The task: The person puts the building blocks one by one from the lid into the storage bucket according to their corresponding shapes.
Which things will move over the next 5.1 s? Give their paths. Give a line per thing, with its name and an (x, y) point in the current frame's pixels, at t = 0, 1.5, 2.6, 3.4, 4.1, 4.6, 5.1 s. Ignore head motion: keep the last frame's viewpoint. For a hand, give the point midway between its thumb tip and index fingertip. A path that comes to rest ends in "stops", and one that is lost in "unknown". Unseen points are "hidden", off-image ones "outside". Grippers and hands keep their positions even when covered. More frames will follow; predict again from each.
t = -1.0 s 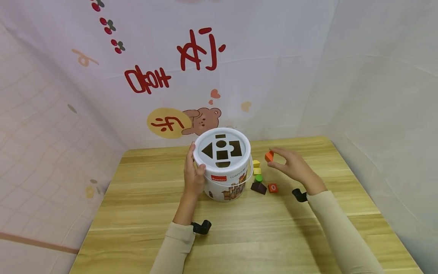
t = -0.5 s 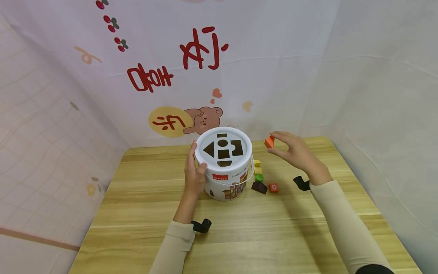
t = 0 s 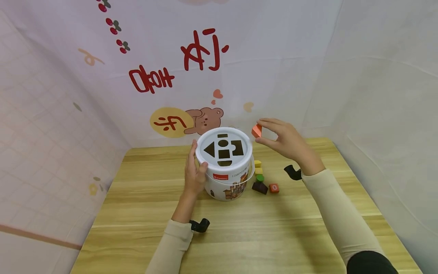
orange triangular block: (257, 131) (213, 142) hidden hidden hidden hidden hidden
red square block: (274, 188) (274, 188) (274, 188) (274, 188) (273, 187) (273, 183) (269, 162)
right hand: (259, 132) (212, 144) (219, 143) (268, 159) (272, 187) (275, 181) (270, 161)

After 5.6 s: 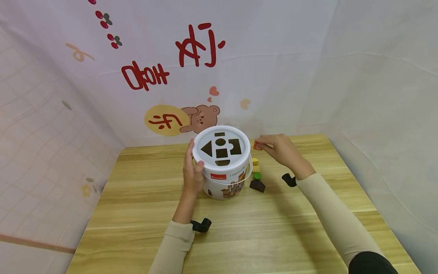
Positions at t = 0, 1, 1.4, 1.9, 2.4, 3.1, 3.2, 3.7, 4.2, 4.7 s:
red square block: (257, 145) (239, 124) (229, 122) (221, 127) (218, 131) hidden hidden hidden hidden hidden
right hand: (258, 145) (238, 122) (228, 122) (219, 128) (217, 132) (254, 137) (255, 142) (253, 160) (264, 158) (259, 157)

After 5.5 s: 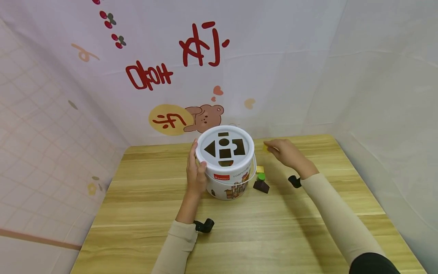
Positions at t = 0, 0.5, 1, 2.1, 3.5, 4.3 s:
yellow half-round block: (267, 148) (264, 143) (260, 136) (224, 161) hidden hidden
right hand: (267, 146) (265, 142) (261, 135) (224, 161) (264, 167) (260, 178)

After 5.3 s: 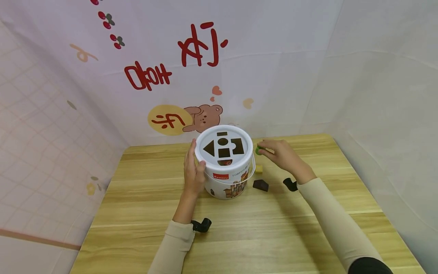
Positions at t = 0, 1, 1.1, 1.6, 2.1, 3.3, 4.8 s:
green cylinder block: (259, 151) (252, 131) (250, 128) (232, 132) (222, 140) hidden hidden
right hand: (259, 151) (252, 129) (250, 128) (230, 132) (220, 140) (260, 151) (259, 166)

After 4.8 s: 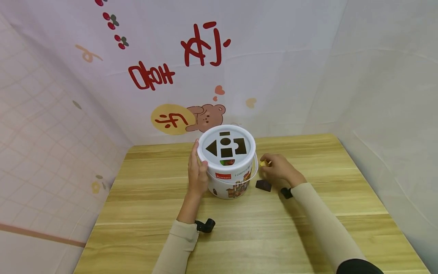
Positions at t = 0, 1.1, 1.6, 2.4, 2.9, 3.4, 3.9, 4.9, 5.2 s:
yellow rectangular block: (264, 164) (258, 139) (254, 126) (234, 125) (224, 131) (221, 132) (222, 134) hidden hidden
right hand: (262, 166) (260, 138) (255, 126) (236, 124) (225, 130) (222, 131) (222, 134) (264, 175) (264, 183)

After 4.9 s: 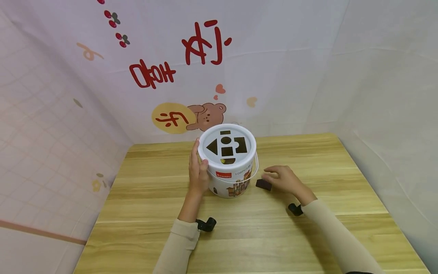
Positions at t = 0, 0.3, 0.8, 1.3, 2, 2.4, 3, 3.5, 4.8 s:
dark brown triangular block: (264, 184) (265, 183) (263, 179) (262, 183) (268, 174) (268, 166) (268, 154) (270, 139) (220, 136)
right hand: (264, 174) (265, 182) (261, 181) (261, 184) (269, 175) (269, 169) (269, 156) (272, 142) (219, 139)

